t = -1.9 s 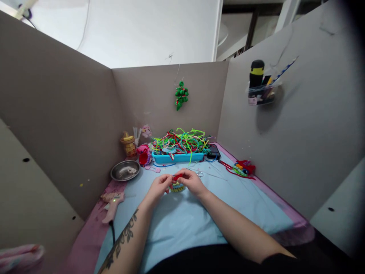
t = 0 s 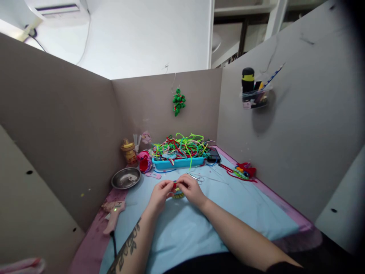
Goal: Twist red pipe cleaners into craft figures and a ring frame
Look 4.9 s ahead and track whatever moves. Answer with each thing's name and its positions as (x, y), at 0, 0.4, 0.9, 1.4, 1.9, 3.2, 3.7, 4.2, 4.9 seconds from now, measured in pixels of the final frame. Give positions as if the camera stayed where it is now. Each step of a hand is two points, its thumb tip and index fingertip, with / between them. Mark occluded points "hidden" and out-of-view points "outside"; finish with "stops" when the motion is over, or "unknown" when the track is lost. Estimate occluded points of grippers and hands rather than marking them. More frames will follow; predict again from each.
small red pipe cleaner figure: (175, 185) (174, 185) (175, 185) (176, 184) (170, 181) (164, 178) (169, 181) (173, 181) (176, 180)
short red pipe cleaner piece: hidden hidden hidden hidden hidden (206, 160) (192, 182) (191, 197) hidden
left hand: (174, 183)/(174, 185) (174, 185)/(174, 182) (174, 184)/(175, 182) (176, 185)/(177, 184) (171, 181)/(171, 181) (164, 178)/(166, 178) (171, 182)/(171, 179) (173, 182)/(174, 180) (177, 184)/(178, 179)
right hand: (178, 184)/(176, 186) (177, 185)/(175, 186) (178, 183)/(176, 185) (179, 183)/(177, 185) (186, 174)/(184, 174) (211, 151)/(211, 153) (190, 167)/(192, 166) (176, 187)/(177, 185) (179, 181)/(180, 182)

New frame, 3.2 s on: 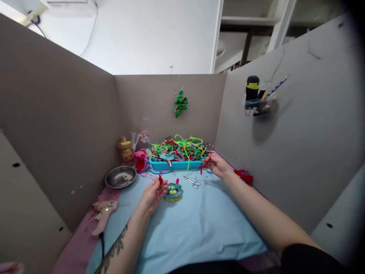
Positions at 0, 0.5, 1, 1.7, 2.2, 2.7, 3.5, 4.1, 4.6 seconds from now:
small red pipe cleaner figure: (161, 180) (166, 183) (170, 183) (173, 182) (174, 183) (175, 186) stops
short red pipe cleaner piece: (204, 164) (189, 185) (187, 201) hidden hidden (187, 198) (185, 199) (187, 200) hidden
left hand: (161, 180)/(163, 180) (167, 184)/(167, 181) (170, 185)/(171, 182) (174, 187)/(175, 181) (174, 187)/(174, 181) (174, 188)/(174, 185) (174, 188)/(171, 187) (175, 191)/(176, 188) (174, 187)/(174, 193)
right hand: (210, 155)/(210, 157) (189, 170)/(190, 169) (172, 189)/(174, 188) (176, 183)/(177, 185) (176, 186)/(178, 189) (175, 188)/(178, 186) (175, 190)/(175, 191) (175, 190)/(176, 190) (175, 191)/(175, 186)

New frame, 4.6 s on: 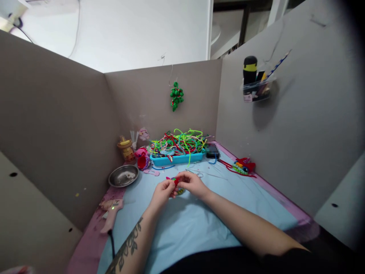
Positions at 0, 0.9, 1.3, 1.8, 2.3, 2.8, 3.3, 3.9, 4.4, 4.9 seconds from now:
left hand: (176, 182)/(176, 188) (176, 181)/(176, 189) (175, 180)/(175, 188) (177, 180)/(177, 188) (177, 181)/(177, 188) (176, 180)/(178, 190) (176, 179)/(177, 188) (178, 180)/(178, 188) (178, 182)/(180, 191) (179, 185)/(175, 180)

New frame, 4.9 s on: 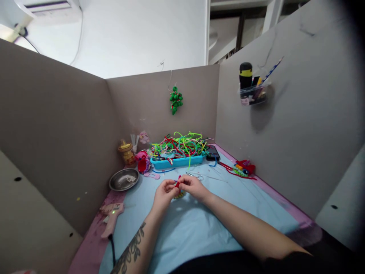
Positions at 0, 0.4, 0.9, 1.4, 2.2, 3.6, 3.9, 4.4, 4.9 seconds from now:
small red pipe cleaner figure: (177, 184) (175, 184) (169, 180) (175, 182) (174, 182) (176, 184) (176, 187) (177, 183) (176, 183)
left hand: (179, 188)/(175, 184) (176, 186)/(176, 185) (170, 181)/(170, 181) (173, 183)/(173, 182) (174, 184)/(174, 182) (175, 183)/(175, 187) (175, 183)/(175, 194) (177, 184)/(176, 190) (175, 182)/(175, 192)
right hand: (178, 186)/(178, 186) (178, 187)/(179, 186) (193, 169)/(190, 163) (176, 187)/(180, 190) (179, 185)/(177, 188) (176, 189)/(180, 187) (176, 192)/(177, 185) (177, 185)/(176, 185) (176, 187)/(173, 187)

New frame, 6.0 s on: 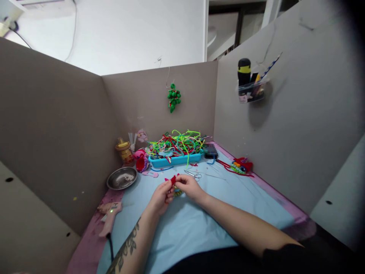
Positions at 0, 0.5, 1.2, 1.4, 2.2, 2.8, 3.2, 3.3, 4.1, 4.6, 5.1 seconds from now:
left hand: (173, 180)/(173, 188) (175, 186)/(176, 183) (173, 185)/(175, 183) (174, 185)/(176, 184) (178, 188)/(180, 186) (174, 185)/(175, 183) (172, 183)/(174, 182) (171, 182)/(175, 182) (172, 180)/(173, 188) (174, 184)/(174, 181) (174, 183)/(175, 181)
right hand: (175, 184)/(174, 185) (175, 185)/(177, 186) (178, 180)/(176, 178) (178, 180)/(177, 180) (179, 180)/(179, 183) (178, 180)/(177, 175) (174, 186)/(177, 183) (174, 185)/(178, 181) (174, 184)/(174, 184) (174, 184)/(174, 185) (175, 182)/(177, 183)

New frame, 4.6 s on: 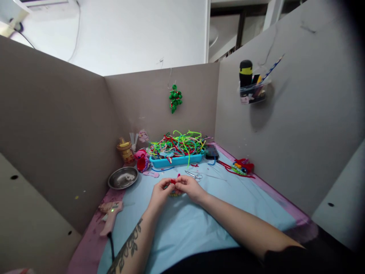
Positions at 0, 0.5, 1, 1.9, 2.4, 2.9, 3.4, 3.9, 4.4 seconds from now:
small red pipe cleaner figure: (173, 182) (174, 182) (174, 183) (175, 184) (176, 182) (178, 182) (180, 178) (174, 178) (174, 179)
left hand: (175, 184)/(175, 181) (174, 183)/(175, 181) (175, 184)/(178, 184) (176, 185)/(178, 186) (177, 183)/(177, 189) (178, 185)/(179, 185) (162, 176)/(163, 174) stops
right hand: (175, 184)/(174, 185) (176, 182)/(178, 184) (176, 186)/(175, 186) (176, 188)/(179, 186) (177, 183)/(175, 179) (178, 181)/(179, 182) (181, 175)/(180, 177) (174, 176)/(172, 177) (173, 177)/(172, 179)

